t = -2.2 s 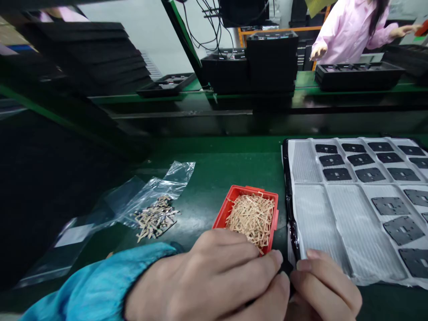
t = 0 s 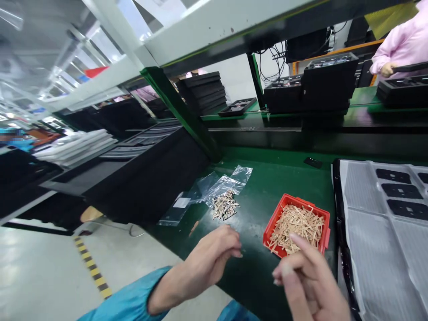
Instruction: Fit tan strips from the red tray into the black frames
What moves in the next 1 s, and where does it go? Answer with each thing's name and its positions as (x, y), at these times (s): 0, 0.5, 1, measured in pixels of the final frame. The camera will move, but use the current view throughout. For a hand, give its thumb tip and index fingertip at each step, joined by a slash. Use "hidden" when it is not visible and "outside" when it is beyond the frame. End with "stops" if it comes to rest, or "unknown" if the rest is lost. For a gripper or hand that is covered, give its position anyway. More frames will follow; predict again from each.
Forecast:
thin tan strip: (243, 245) (259, 245) (279, 245)
left hand: (230, 243)/(241, 252) (262, 260)/(281, 256) (249, 263)/(289, 259)

